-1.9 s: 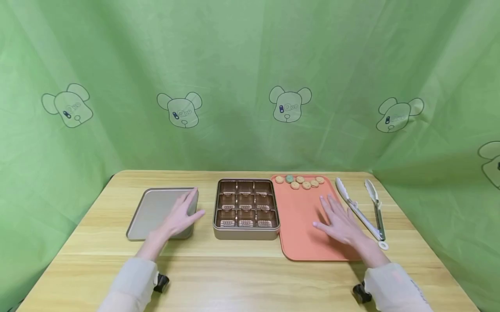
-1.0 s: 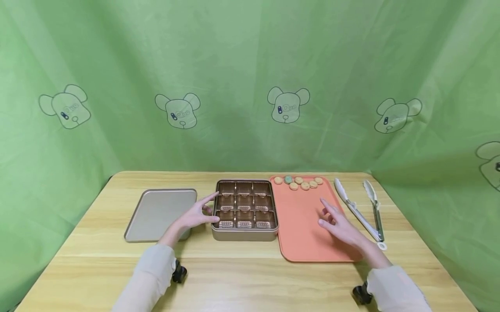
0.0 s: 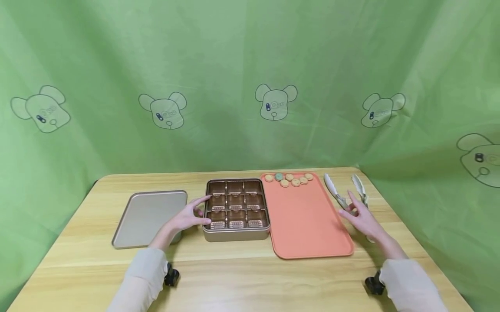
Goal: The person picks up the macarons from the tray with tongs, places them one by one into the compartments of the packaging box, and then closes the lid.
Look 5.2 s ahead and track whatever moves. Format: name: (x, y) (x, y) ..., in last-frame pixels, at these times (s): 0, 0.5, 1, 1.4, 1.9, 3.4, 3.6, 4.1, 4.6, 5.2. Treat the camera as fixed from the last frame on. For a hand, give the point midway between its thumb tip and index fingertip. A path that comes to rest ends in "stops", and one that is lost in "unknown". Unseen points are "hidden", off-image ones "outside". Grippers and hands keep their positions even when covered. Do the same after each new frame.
white-tipped metal tongs: (352, 203) (352, 203) (354, 204) (354, 204) (355, 203) (343, 196) (339, 198) (336, 200) (328, 207) (324, 206)
right hand: (355, 199) (368, 200) (368, 205) (368, 207) (368, 210) (360, 200) (357, 203) (354, 206) (348, 213) (342, 212)

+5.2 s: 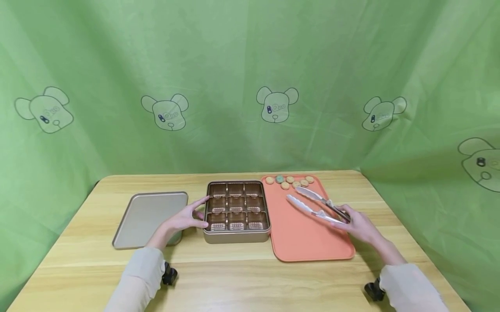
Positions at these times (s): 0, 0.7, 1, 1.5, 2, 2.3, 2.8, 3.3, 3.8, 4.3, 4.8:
white-tipped metal tongs: (325, 209) (320, 206) (318, 205) (313, 201) (312, 200) (313, 201) (316, 203) (309, 211) (308, 216) stops
tan macaron: (285, 185) (285, 185) (285, 185) (285, 185) (285, 185) (284, 185) (281, 184) (268, 195) (263, 205) (260, 214) (256, 226)
right hand: (343, 215) (337, 212) (336, 211) (331, 207) (329, 207) (331, 207) (335, 209) (329, 217) stops

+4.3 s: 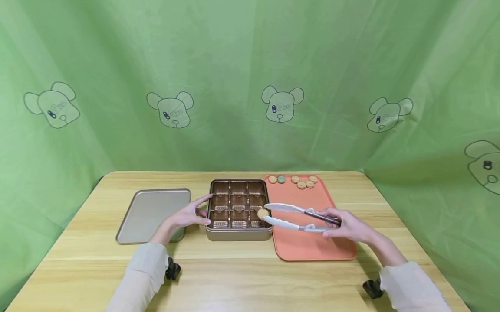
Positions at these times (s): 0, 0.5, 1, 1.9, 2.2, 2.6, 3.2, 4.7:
white-tipped metal tongs: (309, 219) (310, 217) (313, 216) (326, 206) (328, 206) (325, 204) stops
tan macaron: (263, 213) (259, 225) stops
right hand: (331, 223) (331, 220) (333, 218) (344, 210) (345, 211) (343, 209) stops

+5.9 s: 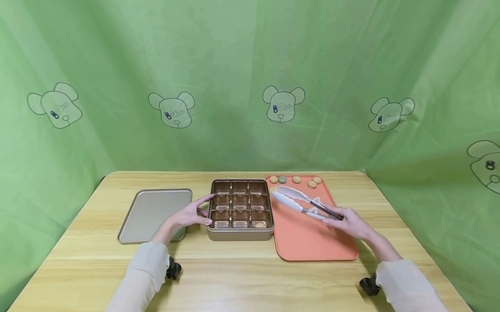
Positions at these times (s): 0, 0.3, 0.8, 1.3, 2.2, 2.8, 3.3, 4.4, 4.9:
white-tipped metal tongs: (314, 206) (308, 208) (298, 212) (290, 218) (289, 221) (294, 220) (307, 213) (329, 200) (334, 202)
tan macaron: (276, 191) (266, 193) (255, 201) (246, 211) (242, 224) stops
right hand: (333, 211) (328, 211) (319, 215) (311, 219) (311, 220) (315, 219) (327, 215) (346, 204) (352, 208)

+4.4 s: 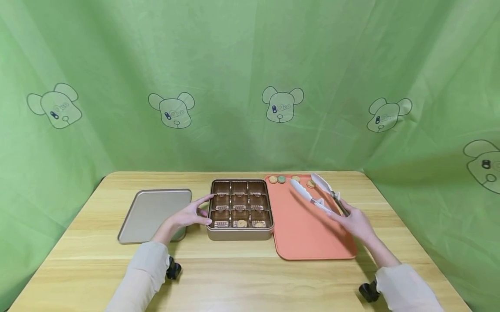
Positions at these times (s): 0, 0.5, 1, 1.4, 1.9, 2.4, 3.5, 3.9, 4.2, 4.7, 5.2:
white-tipped metal tongs: (328, 199) (333, 202) (332, 201) (331, 202) (329, 202) (329, 203) (317, 209) (310, 209) (303, 211) (288, 213) (273, 216)
tan macaron: (310, 184) (310, 184) (310, 184) (308, 185) (306, 186) (306, 187) (278, 191) (270, 193) (263, 196) (247, 201) (231, 209)
right hand: (345, 203) (350, 207) (348, 207) (347, 207) (346, 208) (346, 208) (335, 213) (330, 214) (325, 215) (309, 216) (293, 218)

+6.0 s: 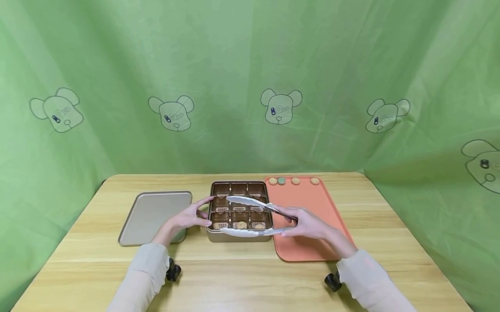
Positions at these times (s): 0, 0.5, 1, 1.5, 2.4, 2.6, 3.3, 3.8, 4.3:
white-tipped metal tongs: (267, 218) (274, 219) (293, 208) (307, 204) (319, 201) (317, 198) (314, 194) (316, 197) (316, 201)
tan macaron: (295, 181) (295, 181) (295, 181) (295, 181) (295, 181) (295, 181) (296, 181) (296, 182) (283, 180)
right hand: (288, 219) (294, 219) (313, 211) (325, 209) (336, 205) (334, 202) (331, 198) (335, 202) (335, 206)

